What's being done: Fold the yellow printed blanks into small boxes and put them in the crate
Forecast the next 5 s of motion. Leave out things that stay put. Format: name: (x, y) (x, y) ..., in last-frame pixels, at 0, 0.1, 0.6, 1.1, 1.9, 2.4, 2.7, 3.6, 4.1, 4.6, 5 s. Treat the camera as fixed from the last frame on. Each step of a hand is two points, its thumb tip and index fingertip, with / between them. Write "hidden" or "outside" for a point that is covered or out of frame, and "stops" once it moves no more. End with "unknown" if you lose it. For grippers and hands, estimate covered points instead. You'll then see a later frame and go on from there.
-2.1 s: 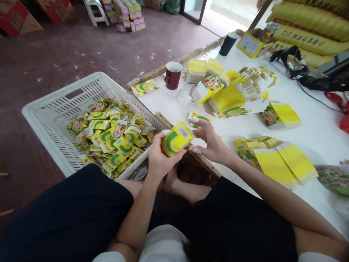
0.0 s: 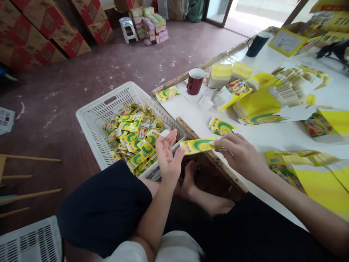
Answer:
yellow printed box blank: (200, 146) (202, 151) (203, 158) (205, 157) (202, 150) (134, 140) stops
yellow printed box blank: (222, 127) (222, 127) (222, 127) (222, 127) (222, 127) (223, 127) (225, 129) (185, 155) (185, 156) (184, 155) (178, 154)
left hand: (188, 148)/(173, 132) (206, 162)/(184, 133) (215, 164)/(201, 142) (212, 167)/(201, 143) (207, 162)/(200, 143) (167, 137)/(172, 136) (183, 139)/(183, 140) (170, 151)/(187, 138) (169, 156)/(189, 137) (175, 152)/(191, 144) (160, 146)/(178, 139)
right hand: (218, 148)/(211, 149) (217, 153)/(210, 157) (208, 151)/(196, 152) (211, 160)/(198, 143) (212, 157)/(206, 151) (230, 136)/(233, 132) (229, 139)/(236, 133) (197, 166)/(203, 162) (201, 167)/(206, 163) (194, 171)/(199, 164) (189, 167)/(196, 161)

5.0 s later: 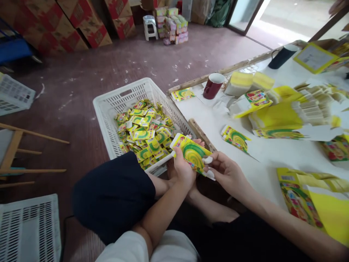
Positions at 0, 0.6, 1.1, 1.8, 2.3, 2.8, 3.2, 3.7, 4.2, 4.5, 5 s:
yellow printed box blank: (193, 154) (192, 150) (196, 150) (198, 152) (218, 146) (211, 149) (213, 153) (211, 156) (219, 162) (219, 153) (218, 156)
left hand: (173, 143)/(191, 139) (173, 144)/(184, 132) (181, 147)/(192, 135) (185, 150)/(202, 148) (210, 149)/(212, 144) (205, 147)/(208, 147) (204, 143)/(202, 141) (221, 167)/(212, 143) (222, 171)/(218, 151) (214, 162)/(211, 144) (217, 167)/(215, 147)
right hand: (202, 168)/(207, 163) (208, 168)/(210, 162) (207, 168)/(210, 160) (203, 170)/(206, 157) (228, 151)/(224, 149) (220, 154)/(220, 155) (219, 156)/(222, 159) (229, 160)/(232, 139) (221, 161)/(208, 150) (228, 157)/(216, 138) (227, 163)/(220, 158)

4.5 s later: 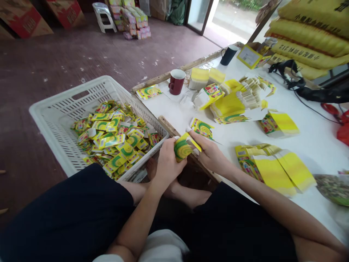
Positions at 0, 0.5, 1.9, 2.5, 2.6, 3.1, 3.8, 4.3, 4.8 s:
yellow printed box blank: (202, 128) (202, 128) (167, 150) (172, 148) (174, 149) (180, 150) (186, 159) (182, 148) (167, 138)
left hand: (184, 155)/(178, 140) (187, 159)/(182, 141) (159, 147)/(173, 141) (165, 146)/(171, 144) (166, 143)/(173, 143) (198, 165)/(182, 138) (196, 167)/(184, 142) (186, 158)/(178, 141) (171, 146)/(163, 137)
right hand: (194, 149)/(182, 133) (194, 154)/(188, 150) (183, 162)/(185, 153) (182, 154)/(180, 150) (189, 150)/(186, 150) (195, 154)/(190, 141) (189, 159)/(176, 143) (193, 153)/(182, 147) (194, 143)/(195, 132)

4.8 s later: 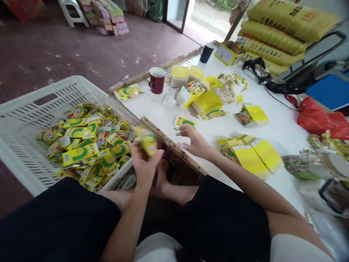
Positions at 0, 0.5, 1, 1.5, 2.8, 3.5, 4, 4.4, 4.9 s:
yellow printed box blank: (185, 123) (186, 126) (142, 155) (161, 147) (164, 153) (171, 154) hidden hidden hidden
yellow printed box blank: hidden hidden (184, 126) (184, 126) (184, 126) (184, 126) (187, 126) (185, 124) (145, 155)
left hand: (153, 148)/(145, 139) (144, 141)/(149, 141) (130, 153)/(144, 143) (159, 147)/(151, 141) (168, 154)/(161, 144) (173, 165)/(169, 148) (99, 143)/(124, 136) unknown
right hand: (178, 142)/(179, 131) (193, 134)/(197, 130) (161, 174)/(163, 160) (171, 148)/(173, 148) (169, 153)/(154, 142) (177, 163)/(168, 157) (192, 131)/(192, 126) (192, 132)/(193, 126) (167, 162)/(166, 156)

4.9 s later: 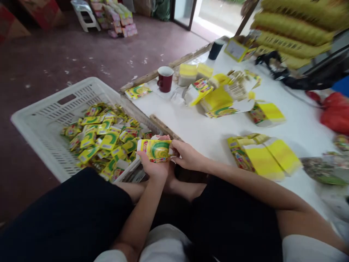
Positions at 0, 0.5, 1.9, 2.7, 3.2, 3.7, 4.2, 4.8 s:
yellow printed box blank: (155, 150) (160, 147) (175, 145) (171, 146) (131, 136) hidden hidden hidden
left hand: (138, 149)/(160, 134) (152, 142)/(166, 141) (176, 153)/(169, 138) (178, 154)/(169, 140) (141, 136)/(152, 138) (161, 135)/(164, 136) (163, 134)/(167, 135) (195, 154)/(194, 146)
right hand: (175, 158)/(175, 152) (170, 155)/(171, 149) (184, 146)/(171, 134) (180, 148)/(176, 146) (179, 146)/(179, 123) (203, 145)/(198, 134) (254, 160)/(247, 148) (266, 181)/(247, 166)

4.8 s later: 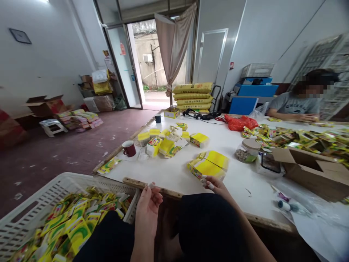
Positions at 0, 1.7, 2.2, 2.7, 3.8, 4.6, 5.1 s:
right hand: (207, 182)/(202, 179) (217, 186)/(216, 187) (218, 186)/(216, 187) (225, 192)/(222, 189) (219, 192)/(215, 191) stops

